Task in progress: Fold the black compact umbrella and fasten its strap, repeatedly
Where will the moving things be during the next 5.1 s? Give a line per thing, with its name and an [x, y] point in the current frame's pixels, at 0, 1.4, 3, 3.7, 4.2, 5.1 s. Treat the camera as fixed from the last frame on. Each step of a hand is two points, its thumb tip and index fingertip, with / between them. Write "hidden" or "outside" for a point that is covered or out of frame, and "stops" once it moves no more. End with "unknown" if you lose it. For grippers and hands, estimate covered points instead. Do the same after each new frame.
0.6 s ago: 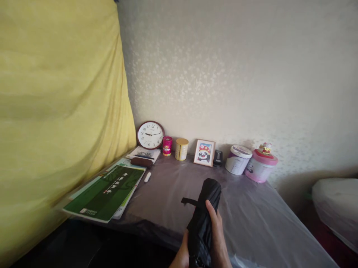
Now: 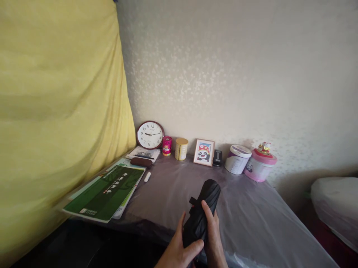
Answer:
black compact umbrella: [201, 217] [195, 203] [194, 206] [186, 203] [187, 203] [202, 204]
left hand: [199, 240]/[184, 210] [187, 229]/[193, 210] [172, 240]/[184, 210] [170, 223]/[168, 204] [167, 227]/[174, 197] [178, 220]/[178, 205]
right hand: [204, 201]/[201, 200] [196, 203]/[196, 205] [197, 202]/[192, 200] [226, 214]/[221, 211] stops

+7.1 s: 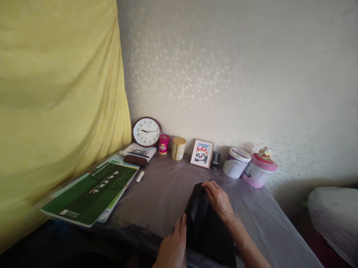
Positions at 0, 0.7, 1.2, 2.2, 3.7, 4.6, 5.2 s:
black compact umbrella: [201, 220] [197, 218] [197, 216] [199, 217] [194, 216] [195, 217] [195, 213]
left hand: [177, 255]/[186, 215] [187, 247]/[190, 222] [181, 254]/[194, 216] [181, 257]/[192, 215] [177, 239]/[189, 212] [182, 244]/[191, 214] [177, 236]/[189, 214]
right hand: [206, 188]/[201, 186] [191, 192]/[189, 193] [201, 185]/[196, 185] [226, 202]/[225, 200] unknown

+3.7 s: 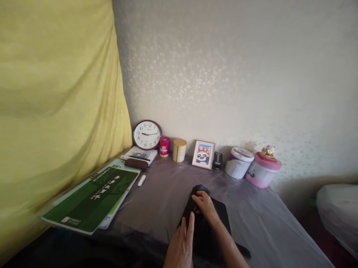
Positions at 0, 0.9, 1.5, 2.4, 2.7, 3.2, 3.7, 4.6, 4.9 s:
left hand: [181, 245]/[192, 216] [186, 250]/[194, 218] [180, 241]/[192, 218] [184, 257]/[191, 217] [185, 261]/[191, 218] [184, 258]/[189, 218] [190, 252]/[198, 217] [186, 257]/[190, 218] [188, 250]/[189, 217]

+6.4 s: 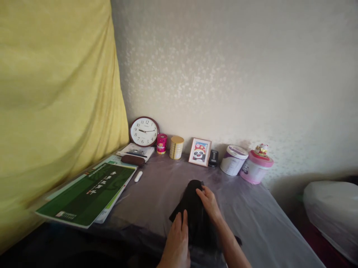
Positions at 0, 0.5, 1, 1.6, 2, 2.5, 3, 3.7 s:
left hand: [181, 253]/[186, 213] [179, 247]/[183, 213] [185, 241]/[189, 219] [178, 240]/[187, 215] [180, 246]/[186, 215] [179, 250]/[186, 212] stops
right hand: [197, 189]/[197, 187] [189, 194]/[187, 193] [186, 206]/[182, 206] [194, 181]/[190, 184] [192, 195]/[187, 192] [218, 204]/[214, 205] [206, 196]/[205, 197] [190, 190]/[190, 186]

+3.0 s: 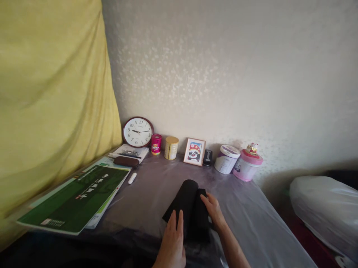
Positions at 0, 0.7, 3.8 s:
left hand: [175, 249]/[181, 212] [173, 248]/[176, 215] [176, 236]/[176, 204]
right hand: [201, 195]/[199, 195] [185, 189]/[185, 185] [194, 215]/[188, 211]

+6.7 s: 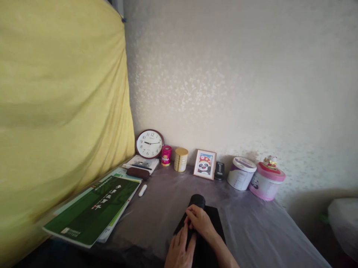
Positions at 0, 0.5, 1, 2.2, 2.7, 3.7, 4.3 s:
right hand: [187, 211]/[185, 216] [189, 208]/[185, 214] [221, 208]/[218, 208] [189, 210]/[190, 204] [186, 215]/[183, 219] [211, 197]/[209, 195] [215, 223]/[217, 219]

